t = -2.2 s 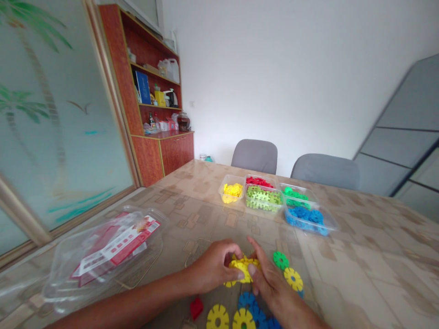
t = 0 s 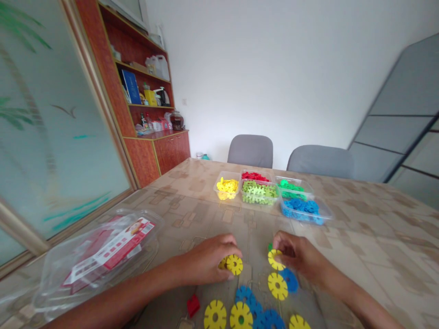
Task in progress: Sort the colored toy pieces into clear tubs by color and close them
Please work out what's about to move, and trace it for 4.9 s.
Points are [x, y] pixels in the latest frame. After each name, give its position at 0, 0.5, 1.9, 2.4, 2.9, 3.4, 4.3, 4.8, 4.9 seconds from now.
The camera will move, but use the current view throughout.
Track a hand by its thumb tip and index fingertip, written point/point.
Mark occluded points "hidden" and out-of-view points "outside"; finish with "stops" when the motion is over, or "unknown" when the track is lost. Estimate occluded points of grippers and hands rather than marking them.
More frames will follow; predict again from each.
yellow toy disc: [235, 265] [230, 256] hidden [214, 297] [224, 271] [233, 268] hidden hidden hidden
yellow toy disc: [276, 260] [282, 290] [293, 324] [241, 317] [242, 299] [250, 263] [273, 212] hidden hidden
left hand: [232, 281]/[245, 262] [232, 257]/[235, 261] [209, 326]/[221, 306] [210, 306]/[217, 293] [224, 281]/[224, 267] [235, 276]/[230, 261] [226, 244]/[226, 240] [214, 230]/[214, 227] [213, 229]/[214, 228]
right hand: [276, 260]/[279, 257] [291, 294]/[282, 286] outside outside/[232, 310] [249, 319]/[230, 293] [247, 274]/[249, 271] [266, 212]/[267, 209] unknown

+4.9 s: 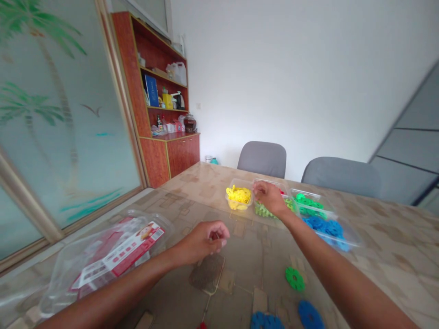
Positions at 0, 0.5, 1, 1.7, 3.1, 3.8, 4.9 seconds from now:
blue toy disc: [310, 315] [310, 315] [310, 315] [310, 315] [310, 315] outside outside
blue toy disc: [273, 324] [273, 324] [273, 324] [273, 324] [273, 324] outside outside
small red toy piece: [202, 326] [202, 326] [215, 305] [229, 283] [231, 287] hidden [239, 276]
left hand: [226, 244]/[227, 243] [226, 276]/[230, 263] unknown
right hand: [250, 187]/[249, 185] [317, 321]/[314, 310] [309, 304]/[317, 309] outside [307, 194]/[305, 194] outside/[317, 328] outside

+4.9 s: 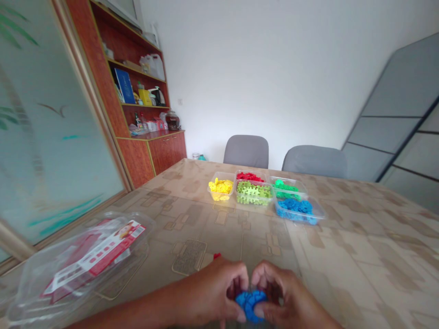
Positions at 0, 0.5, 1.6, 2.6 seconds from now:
blue toy disc: [256, 303] [291, 209] hidden hidden
small red toy piece: [217, 257] [218, 260] [241, 235] hidden
left hand: [242, 327]/[243, 299] [215, 269]/[221, 253] [224, 253]/[228, 250] [220, 246]/[228, 240]
right hand: [254, 318]/[256, 296] [290, 210]/[294, 211] [242, 240]/[239, 239] [262, 211]/[258, 214]

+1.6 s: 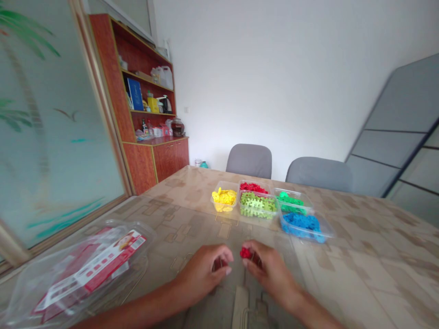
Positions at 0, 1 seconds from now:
left hand: [227, 272]/[231, 269] [224, 264]/[231, 257]
right hand: [247, 258]/[244, 257] [267, 227]/[263, 229]

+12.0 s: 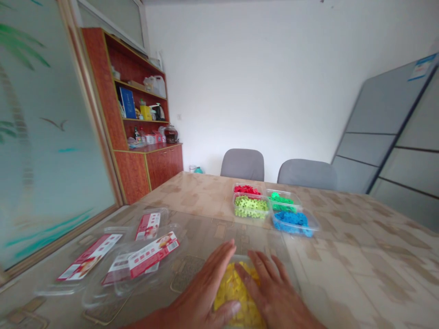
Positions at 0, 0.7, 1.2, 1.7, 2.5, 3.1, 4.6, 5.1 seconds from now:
clear tub of yellow pieces: [241, 292] [369, 247] [362, 239] [353, 230] stops
plain clear plastic lid: [245, 288] [372, 241] [363, 233] [354, 224] stops
left hand: [231, 304]/[234, 252] [238, 303]/[246, 261] [233, 296]/[244, 254] [166, 231]/[174, 220] [225, 253]/[237, 242] [266, 274]/[276, 262] [236, 233]/[243, 217] [236, 206]/[236, 196]
right hand: [255, 295]/[235, 265] [366, 256]/[364, 233] unknown

